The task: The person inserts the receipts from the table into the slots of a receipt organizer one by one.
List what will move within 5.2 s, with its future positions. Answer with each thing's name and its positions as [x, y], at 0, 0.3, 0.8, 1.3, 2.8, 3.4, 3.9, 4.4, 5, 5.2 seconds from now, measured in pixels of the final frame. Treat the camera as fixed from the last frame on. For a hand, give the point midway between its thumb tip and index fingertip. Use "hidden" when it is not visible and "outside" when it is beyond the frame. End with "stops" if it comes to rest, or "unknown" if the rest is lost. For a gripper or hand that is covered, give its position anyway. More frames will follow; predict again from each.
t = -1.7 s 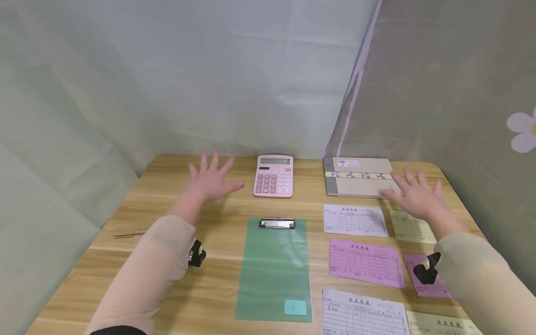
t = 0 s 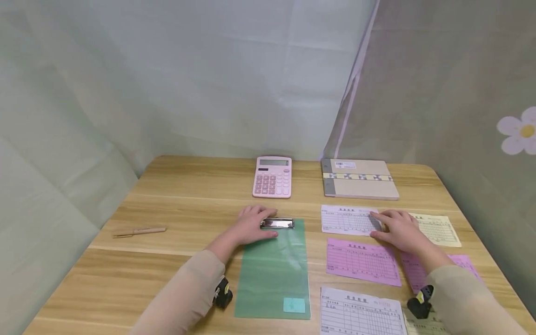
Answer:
white paper receipt: [353, 221] [352, 220] [353, 220] [351, 219] [350, 217] [349, 216] [349, 212] [345, 206] [334, 213] [329, 221]
right hand: [363, 224] [364, 225] [363, 225] [363, 224] [361, 217] [356, 218] [355, 211] [351, 203] [341, 209] [335, 217]

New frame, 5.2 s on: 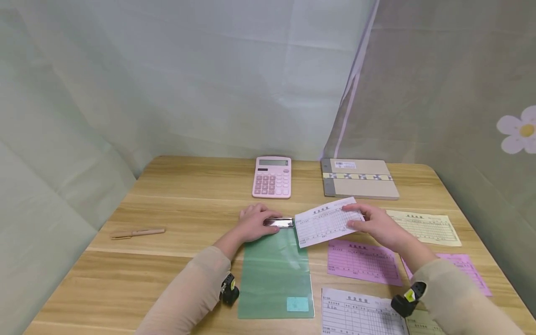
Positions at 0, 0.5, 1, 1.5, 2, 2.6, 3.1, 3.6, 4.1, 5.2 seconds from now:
white paper receipt: [329, 221] [316, 238] [300, 244] [289, 249] [285, 246] [282, 248] [281, 249] [278, 247] [277, 243] [277, 239]
right hand: [335, 217] [323, 230] [308, 237] [297, 240] [291, 237] [288, 240] [288, 241] [286, 240] [285, 237] [287, 233]

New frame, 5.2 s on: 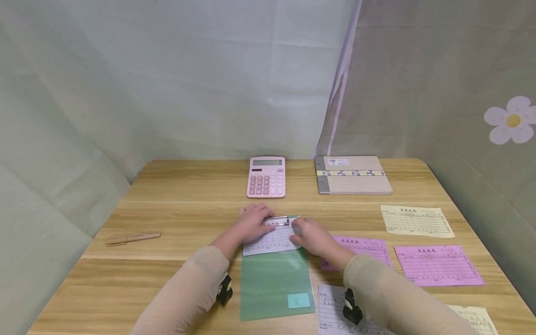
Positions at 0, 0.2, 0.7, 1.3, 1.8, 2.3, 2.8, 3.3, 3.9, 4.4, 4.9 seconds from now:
pink paper receipt: [360, 250] [360, 250] [360, 250] [360, 250] [360, 250] [355, 256] [355, 255] [352, 253] [352, 250] [349, 250] [346, 245]
right hand: [282, 232] [286, 232] [309, 227] [339, 234] [359, 243] [365, 251] [368, 255] [365, 251] [365, 251] [364, 248] [358, 236]

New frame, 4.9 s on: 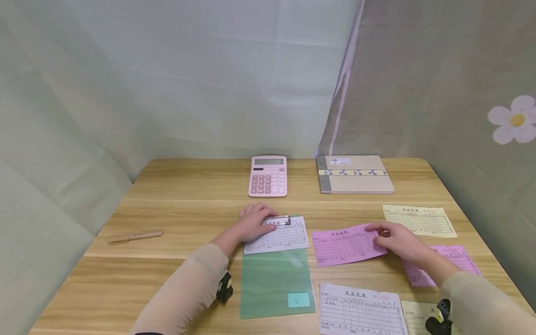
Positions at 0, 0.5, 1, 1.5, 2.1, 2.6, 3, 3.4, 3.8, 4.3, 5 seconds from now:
pink paper receipt: [348, 245] [348, 241] [340, 231] [308, 244] [291, 250] [283, 250] [280, 250] [279, 250] [278, 248] [275, 245] [273, 239]
green clipboard: [276, 266] [276, 266] [276, 266] [274, 266] [274, 282] [276, 280] [277, 279] [277, 280] [276, 278] [276, 271] [274, 268]
right hand: [360, 235] [358, 227] [351, 214] [316, 226] [298, 232] [292, 234] [287, 236] [286, 238] [285, 237] [282, 235] [280, 231]

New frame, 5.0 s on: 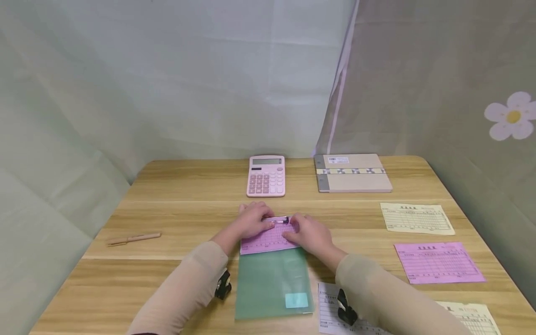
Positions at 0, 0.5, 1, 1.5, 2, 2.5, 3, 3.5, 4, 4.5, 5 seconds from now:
white paper receipt: [332, 312] [332, 312] [332, 312] [332, 312] [332, 312] [332, 312] [360, 309] [358, 297] [358, 284] [356, 273] [354, 261]
right hand: [278, 230] [279, 232] [294, 232] [320, 236] [340, 255] [358, 273] [361, 274] [361, 271] [366, 271] [368, 269] [368, 263]

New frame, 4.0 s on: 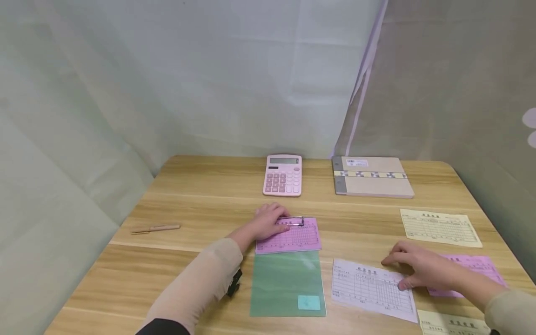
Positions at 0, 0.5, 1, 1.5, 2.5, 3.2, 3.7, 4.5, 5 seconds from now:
white paper receipt: [374, 289] [372, 278] [371, 266] [372, 264] [373, 267] [375, 257] [363, 240] [301, 249] [292, 253]
green clipboard: [287, 266] [288, 266] [287, 266] [288, 266] [287, 266] [287, 266] [288, 266] [287, 276] [287, 278]
right hand: [382, 277] [384, 276] [384, 269] [383, 267] [382, 264] [383, 246] [372, 223] [308, 233] [299, 238]

